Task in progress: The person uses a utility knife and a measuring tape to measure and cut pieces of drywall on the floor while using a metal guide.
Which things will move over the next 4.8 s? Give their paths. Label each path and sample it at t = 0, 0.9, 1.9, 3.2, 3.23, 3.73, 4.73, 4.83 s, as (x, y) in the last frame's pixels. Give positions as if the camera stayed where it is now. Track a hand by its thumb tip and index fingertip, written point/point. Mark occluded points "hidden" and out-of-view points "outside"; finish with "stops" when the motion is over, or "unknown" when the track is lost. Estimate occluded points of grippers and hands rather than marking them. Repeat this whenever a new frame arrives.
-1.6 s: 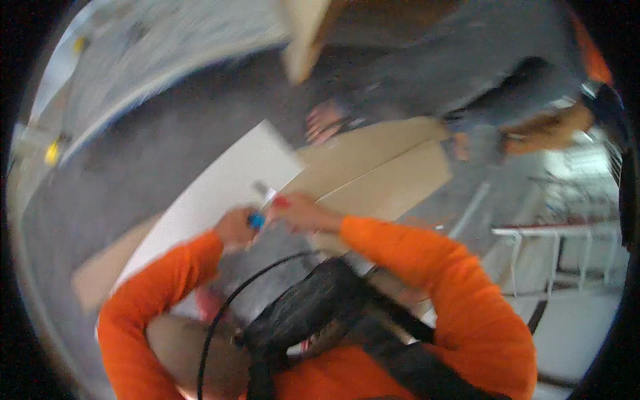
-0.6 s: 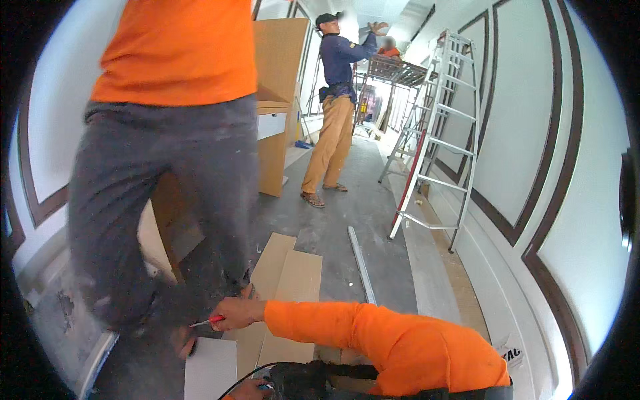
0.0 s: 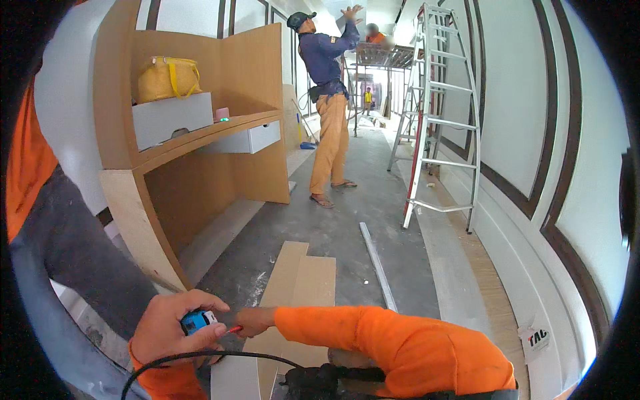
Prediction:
red utility knife: (235, 329) (247, 326) (252, 326) (255, 327) (254, 327) (248, 326) hidden hidden
blue tape measure: (197, 322) (206, 321) (209, 322) (212, 321) (210, 321) (206, 320) (255, 364) (256, 387)
left hand: (226, 333)/(222, 313) (223, 329)/(218, 317) (226, 328)/(221, 319) (226, 329)/(221, 319) (226, 329)/(221, 319) (225, 326)/(220, 318) (268, 366)/(296, 342) outside/(297, 378)
right hand: (241, 336)/(245, 334) (258, 334)/(262, 331) (263, 335)/(266, 331) (265, 336)/(267, 332) (265, 336)/(267, 332) (259, 336)/(263, 332) (261, 336)/(267, 332) (262, 336)/(268, 331)

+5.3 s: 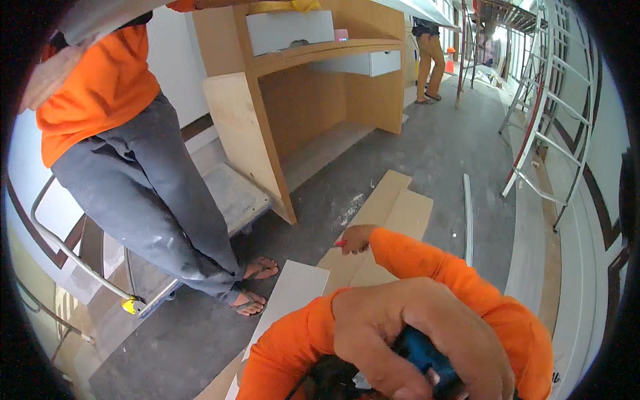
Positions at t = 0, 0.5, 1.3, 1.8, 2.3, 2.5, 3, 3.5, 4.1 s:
red utility knife: (341, 244) (341, 244) (331, 241) (331, 244) (329, 243) (328, 244) (334, 247) (338, 248) (318, 251)
blue tape measure: (425, 360) (427, 365) (335, 289) (333, 302) hidden hidden hidden hidden (289, 315)
left hand: outside (413, 394)/outside (358, 281)/(362, 288) (337, 305)/(335, 308) (311, 320)/(305, 323) (309, 320)/(304, 323) (311, 323)/(304, 324) (312, 323)/(301, 323) (306, 313)/(300, 316)
right hand: (345, 256)/(353, 252) (348, 256)/(352, 253) (339, 253)/(337, 248) (336, 256)/(336, 251) (339, 256)/(336, 252) (338, 257)/(341, 254) (341, 259)/(346, 256) (345, 259)/(350, 257) (324, 260)/(330, 261)

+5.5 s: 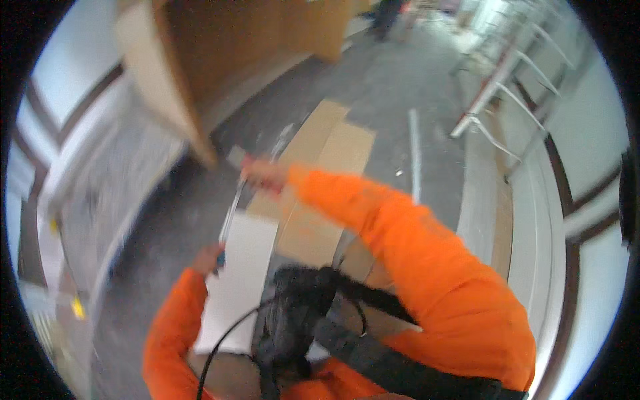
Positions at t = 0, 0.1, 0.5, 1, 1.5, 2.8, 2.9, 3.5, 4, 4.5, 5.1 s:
red utility knife: (250, 167) (259, 154) (287, 184) (287, 190) (256, 204) (231, 236) stops
blue tape measure: (219, 260) (202, 282) (212, 337) (212, 340) (207, 332) stops
left hand: (225, 244)/(226, 253) (206, 272)/(209, 279) (214, 331)/(217, 334) (211, 333)/(216, 335) (206, 328)/(207, 331) stops
right hand: (244, 174)/(246, 180) (248, 162)/(256, 167) (288, 192)/(295, 193) (288, 195)/(294, 191) (255, 209)/(258, 205) (235, 239)/(236, 236) stops

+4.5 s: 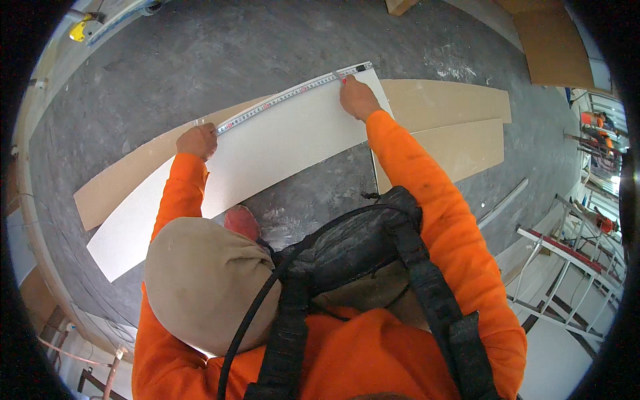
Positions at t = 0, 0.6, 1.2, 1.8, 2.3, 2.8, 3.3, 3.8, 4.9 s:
red utility knife: (344, 82) (346, 83) (345, 81) (344, 83) (343, 86) (346, 89) (347, 94) (349, 99) (353, 104)
blue tape measure: (211, 135) (212, 135) (211, 133) (247, 160) (246, 158) (304, 154) hidden hidden (283, 130)
left hand: (211, 131)/(210, 133) (212, 131)/(211, 133) (213, 130)/(211, 133) (252, 159)/(250, 159) (249, 156)/(245, 157) (306, 161)/(317, 116) (304, 160)/(313, 116) (307, 162)/(314, 115) (290, 139)/(282, 125)
right hand: (346, 88)/(349, 87) (348, 89)/(351, 87) (348, 90)/(350, 88) (346, 86)/(349, 87) (344, 91)/(348, 89) (349, 96)/(352, 94) (349, 101)/(352, 99) (351, 105)/(354, 103) (347, 105)/(351, 107)

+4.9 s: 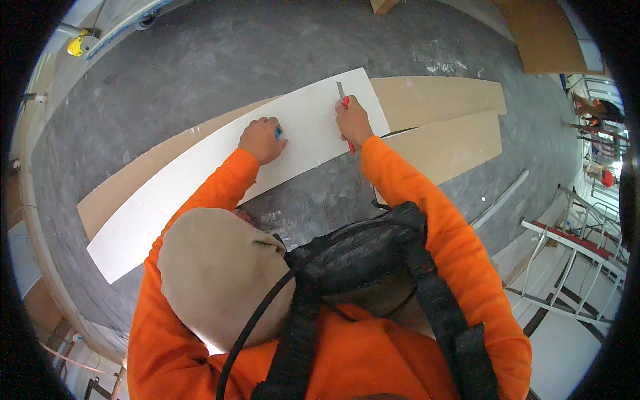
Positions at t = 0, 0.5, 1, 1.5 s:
red utility knife: (345, 103) (330, 102) (323, 94) (324, 94)
left hand: (284, 141)/(276, 128) (291, 147)/(286, 106) stops
right hand: (339, 104)/(343, 107) (328, 108)/(333, 105) (325, 101)/(330, 98) (325, 105)/(331, 98)

